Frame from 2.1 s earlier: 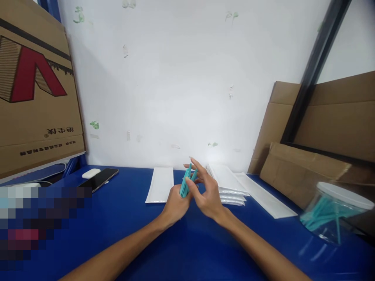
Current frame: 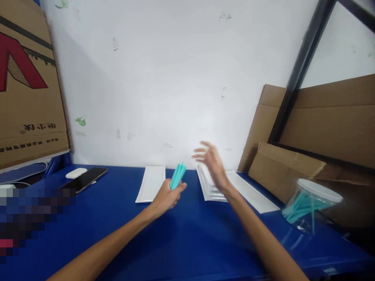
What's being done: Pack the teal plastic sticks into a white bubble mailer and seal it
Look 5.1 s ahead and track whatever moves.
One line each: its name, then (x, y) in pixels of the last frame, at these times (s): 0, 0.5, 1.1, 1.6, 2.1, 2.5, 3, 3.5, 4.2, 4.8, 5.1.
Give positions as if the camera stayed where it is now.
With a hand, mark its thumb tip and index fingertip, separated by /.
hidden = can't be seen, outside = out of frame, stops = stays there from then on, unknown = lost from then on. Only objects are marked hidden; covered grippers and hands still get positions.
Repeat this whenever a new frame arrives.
bundle of teal plastic sticks: (177, 178) (172, 175) (166, 172) (144, 165) (138, 163) (144, 164) (145, 163) (146, 165) (147, 163) (155, 166) (160, 170)
white bubble mailer: (253, 194) (250, 192) (250, 176) (194, 198) (181, 216) (184, 214) (184, 216) (184, 215) (185, 212) (195, 223) (199, 228)
left hand: (187, 183)/(178, 191) (183, 181)/(174, 188) (177, 174)/(170, 181) (156, 158)/(152, 172) (145, 151)/(151, 163) (150, 154)/(158, 165) (154, 155)/(158, 166) (157, 159)/(159, 169) (160, 157)/(161, 169) (165, 159)/(171, 172) (171, 163)/(177, 176)
right hand: (208, 152)/(203, 143) (231, 183)/(242, 179) (248, 163)/(253, 160) (186, 174)/(187, 164) (174, 184)/(170, 177) (176, 183)/(173, 177) (175, 184)/(172, 178) (175, 185)/(171, 179) (176, 181)/(172, 175) (174, 187)/(170, 184) (176, 187)/(173, 189)

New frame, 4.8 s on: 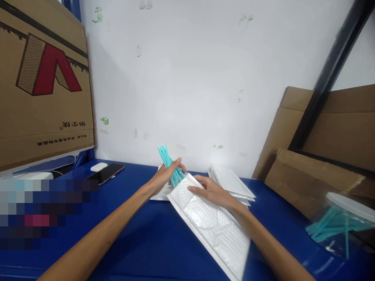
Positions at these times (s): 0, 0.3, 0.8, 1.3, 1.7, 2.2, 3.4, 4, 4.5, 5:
bundle of teal plastic sticks: (171, 166) (176, 170) (174, 171) (175, 171) (180, 176) (183, 172) (206, 155) (206, 155) (208, 155) hidden
white bubble mailer: (211, 226) (215, 232) (211, 228) (212, 231) (210, 231) (203, 235) (202, 215) (202, 215) (202, 212) (200, 208)
left hand: (182, 160)/(186, 173) (187, 164)/(192, 177) (183, 163)/(192, 163) (184, 164)/(195, 164) (191, 175)/(198, 173) (193, 179)/(181, 187) (200, 180)/(201, 175) (200, 179)/(200, 171) (202, 178)/(203, 167) (201, 176)/(201, 167)
right hand: (190, 188)/(186, 185) (192, 188)/(188, 190) (189, 188)/(185, 188) (191, 187)/(186, 187) (191, 189)/(181, 183) (186, 193)/(182, 183) (203, 171)/(202, 164) (203, 170)/(203, 163) (208, 167)/(207, 156) (210, 166)/(207, 157)

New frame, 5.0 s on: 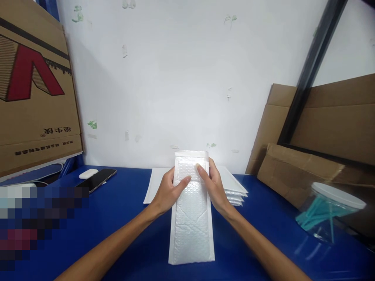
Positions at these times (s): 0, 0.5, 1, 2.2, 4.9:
white bubble mailer: (192, 208) (188, 217) (184, 219) (160, 223) hidden
left hand: (192, 176)/(192, 167) (182, 169)/(184, 165) (177, 170)/(180, 166) (184, 176)/(187, 172) unknown
right hand: (200, 166)/(197, 157) (197, 168)/(193, 168) (201, 166)/(197, 166) (192, 182)/(183, 179) (245, 162)/(238, 167)

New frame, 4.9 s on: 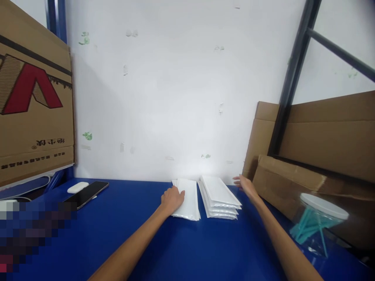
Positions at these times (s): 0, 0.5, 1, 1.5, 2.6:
right hand: (239, 173)/(232, 178) (225, 181)/(222, 189) unknown

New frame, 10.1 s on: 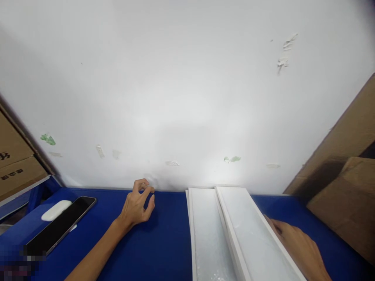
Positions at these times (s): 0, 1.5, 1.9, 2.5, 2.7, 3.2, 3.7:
white bubble mailer: (253, 234) (253, 234) (253, 234) (253, 234) (253, 234) (259, 260) hidden
left hand: (152, 196)/(154, 192) (154, 191)/(150, 202) (156, 190)/(151, 201) (152, 192)/(152, 201) (150, 194)/(151, 200) (146, 202)/(145, 213) (152, 225)/(156, 227)

